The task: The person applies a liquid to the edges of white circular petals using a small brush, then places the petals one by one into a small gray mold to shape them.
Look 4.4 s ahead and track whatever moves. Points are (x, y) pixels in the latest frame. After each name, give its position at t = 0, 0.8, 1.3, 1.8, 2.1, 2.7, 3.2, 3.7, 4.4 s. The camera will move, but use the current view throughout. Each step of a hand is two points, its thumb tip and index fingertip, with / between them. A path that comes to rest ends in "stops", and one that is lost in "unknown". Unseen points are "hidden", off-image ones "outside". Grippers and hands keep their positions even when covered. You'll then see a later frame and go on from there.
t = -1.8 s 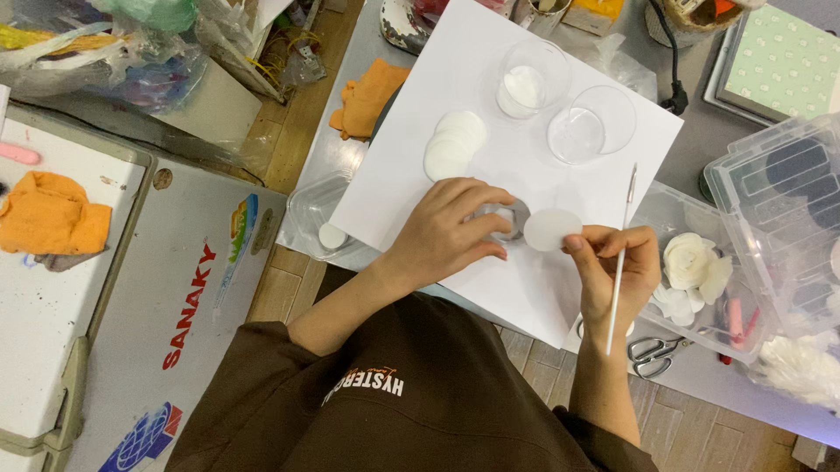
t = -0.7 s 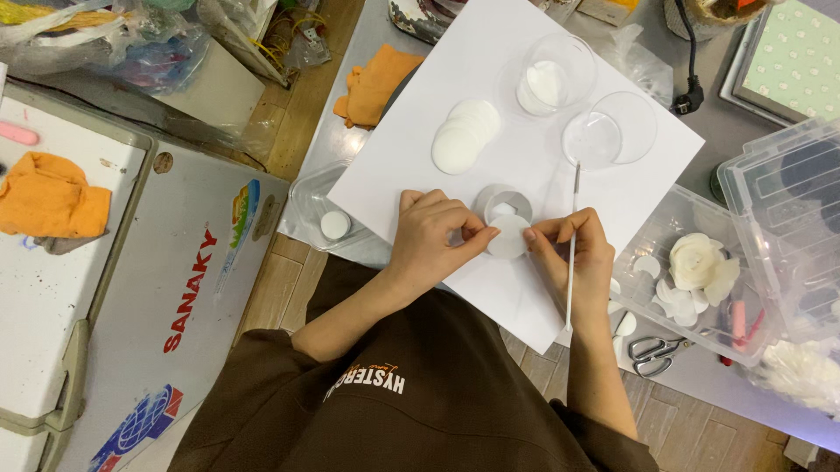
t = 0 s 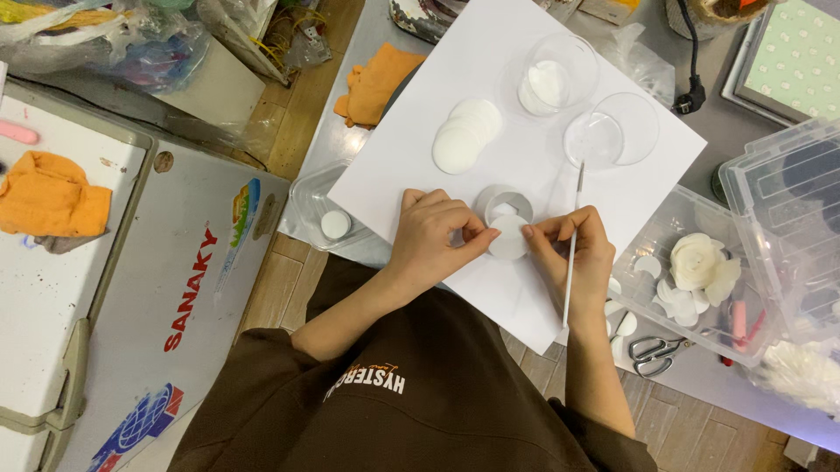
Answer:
small white-handled brush: (574, 245) (561, 241) (691, 144) (659, 251) (644, 252) (642, 254) (617, 242) (655, 243) (656, 244)
left hand: (497, 234)/(474, 243) (510, 245)/(495, 237) (503, 249)/(494, 246) (501, 247)/(492, 243) (501, 247)/(492, 243) (503, 247)/(491, 243) (503, 248)/(491, 244) (490, 238)/(503, 217) (459, 188)/(449, 130)
right hand: (528, 227)/(560, 237) (533, 240)/(545, 246) (660, 122)/(649, 125) (626, 239)/(594, 239) (611, 240)/(582, 243) (611, 239)/(583, 242) (579, 231)/(552, 239) (634, 227)/(604, 229) (637, 229)/(608, 228)

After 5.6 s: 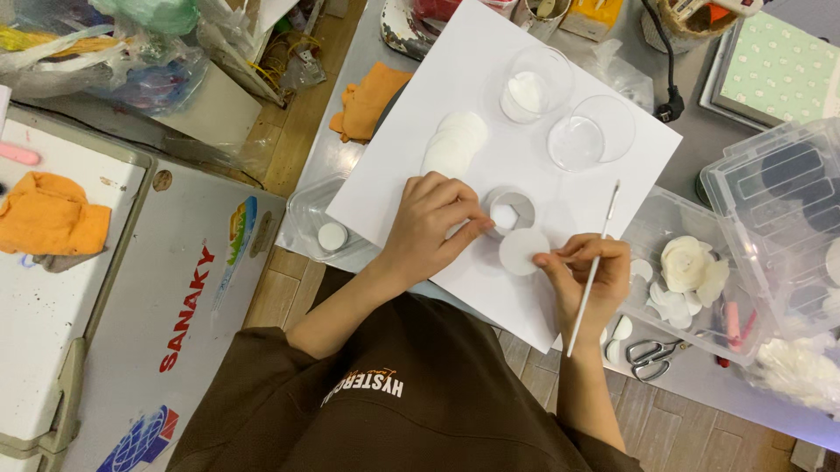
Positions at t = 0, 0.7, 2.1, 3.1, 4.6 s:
small white-handled brush: (593, 269) (572, 254) (560, 256) (558, 248) (550, 258)
white circular petal: (524, 250) (507, 243) (502, 245) (499, 238) (497, 239)
left hand: (491, 228)/(479, 224) (493, 233)/(478, 236) (491, 240)/(475, 243) (486, 228)/(469, 237) (495, 246)/(487, 231)
right hand: (538, 253)/(583, 253) (527, 236)/(559, 232) (522, 234)/(546, 238) (518, 231)/(544, 233) (514, 244)/(534, 249)

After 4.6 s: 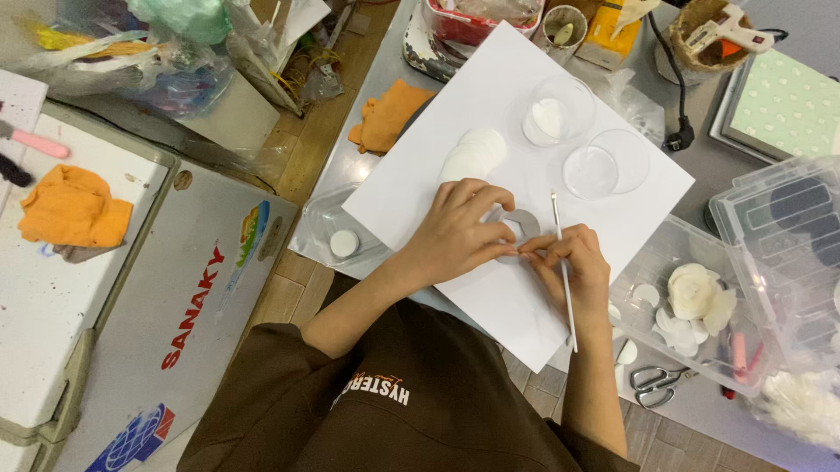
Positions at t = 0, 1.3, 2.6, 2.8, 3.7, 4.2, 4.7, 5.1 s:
small white-handled brush: (564, 271) (648, 272) (567, 259) (568, 259) (564, 260) (546, 264) (727, 238) (696, 192)
white circular petal: hidden (580, 246) (506, 250) stops
left hand: (511, 257)/(504, 242) (517, 260)/(529, 206) (492, 242)/(473, 251) (490, 244)/(474, 251) (493, 246)/(478, 243) (504, 251)/(494, 247) stops
right hand: (529, 256)/(549, 262) (604, 241)/(639, 251) (522, 243)/(553, 241) (522, 244)/(553, 241) (517, 244)/(548, 245) (523, 252)/(530, 259) (664, 197)/(656, 188) (631, 173)/(632, 174)

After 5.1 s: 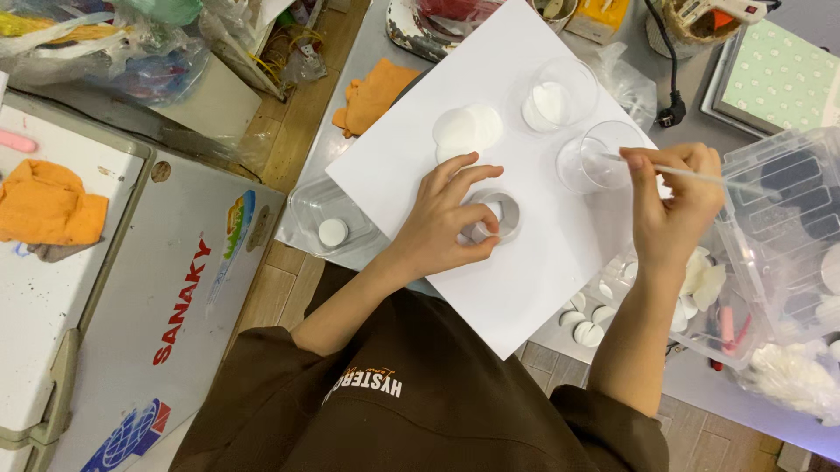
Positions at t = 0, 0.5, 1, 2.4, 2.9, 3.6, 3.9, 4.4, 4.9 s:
small white-handled brush: (689, 174) (575, 238) (591, 233) (635, 230) (589, 248) (563, 266) (561, 265) (555, 263) (558, 258)
white circular petal: hidden hidden hidden (461, 152) (489, 200) (498, 235) (496, 235) (494, 236) (502, 232)
left hand: (492, 242)/(482, 239) (491, 243)/(481, 234) (490, 242)/(481, 237) (461, 139)/(467, 91) (476, 192)/(481, 166) (484, 224)/(468, 209) (483, 225)/(467, 215) (484, 227)/(467, 218) (498, 238)/(487, 231)
right hand: (624, 156)/(625, 158) (531, 227)/(520, 230) (538, 220)/(526, 235) (615, 206)/(592, 205) (560, 228)/(562, 217) (520, 230)/(547, 233) (517, 227)/(544, 230) (514, 226)/(539, 232) (519, 228)/(550, 229)

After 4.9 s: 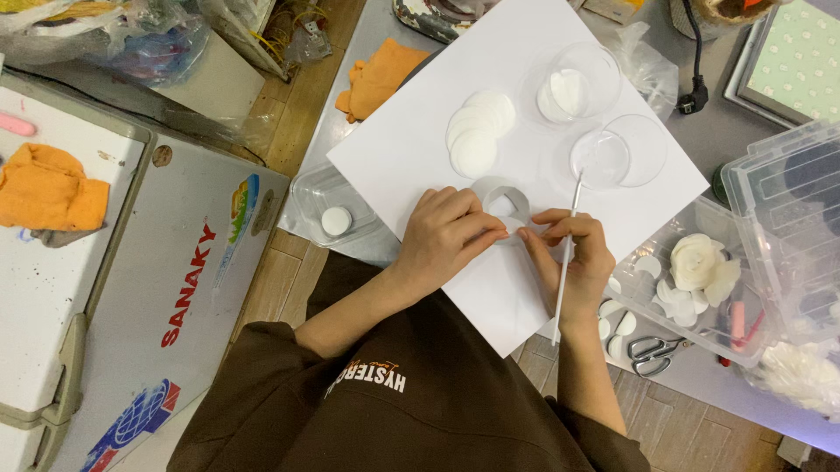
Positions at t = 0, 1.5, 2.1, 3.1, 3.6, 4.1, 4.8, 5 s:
small white-handled brush: (567, 258) (608, 242) (597, 227) (653, 249) (648, 262) (646, 260) (625, 278) (616, 275)
white circular petal: hidden hidden hidden hidden (478, 151) (481, 155) (457, 135) (456, 138)
left hand: (505, 236)/(494, 228) (493, 238)/(487, 227) (494, 239)/(485, 227) (479, 235)/(492, 233) (484, 180)/(473, 134) (481, 165)/(482, 137) (452, 139)/(450, 120) (447, 137)/(451, 119)
right hand: (527, 226)/(560, 227) (529, 232)/(530, 231) (521, 221)/(520, 227) (579, 220)/(569, 229) (619, 230)/(595, 222) (618, 226)/(591, 220) (615, 247)/(585, 229) (598, 238)/(569, 226)

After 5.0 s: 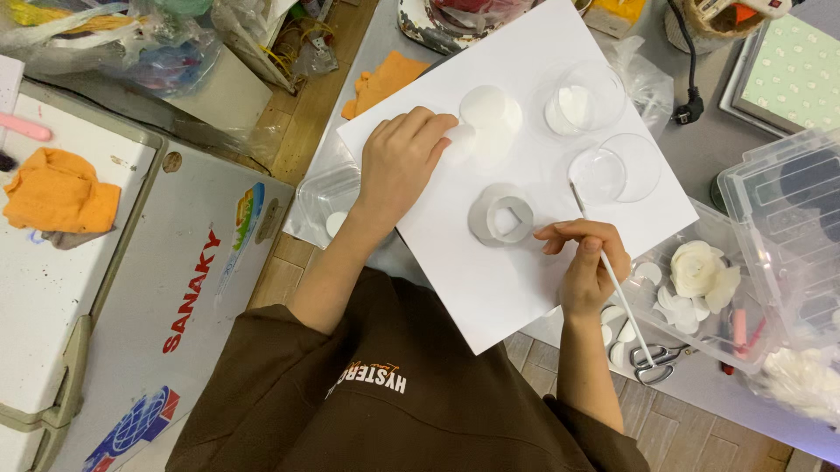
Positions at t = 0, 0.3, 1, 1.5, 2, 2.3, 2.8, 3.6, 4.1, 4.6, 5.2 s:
small white-handled brush: (613, 275) (612, 270) (569, 277) (560, 277) (555, 274) (554, 273) (543, 266) (689, 250) (711, 181) (624, 249) (624, 242)
white circular petal: (457, 142) (460, 147) (507, 243) (499, 243) (498, 243) (499, 244) (505, 244) (502, 242) stops
white circular petal: (454, 144) (454, 136) (454, 113) stops
left hand: (448, 141)/(452, 123) (449, 136)/(449, 130) (491, 234)/(477, 217) (487, 230)/(468, 217) (486, 231)/(469, 220) (495, 247)/(488, 237) (501, 253)/(491, 237) (491, 243)/(488, 235) (506, 251)/(498, 239) stops
right hand: (595, 239)/(567, 228) (598, 238)/(571, 229) (528, 240)/(560, 253) (522, 239)/(553, 256) (519, 238)/(549, 255) (516, 239)/(546, 256) (515, 243)/(537, 256) (661, 227)/(635, 186) (670, 153)/(676, 157) (589, 246)/(577, 240) (595, 233)/(583, 237)

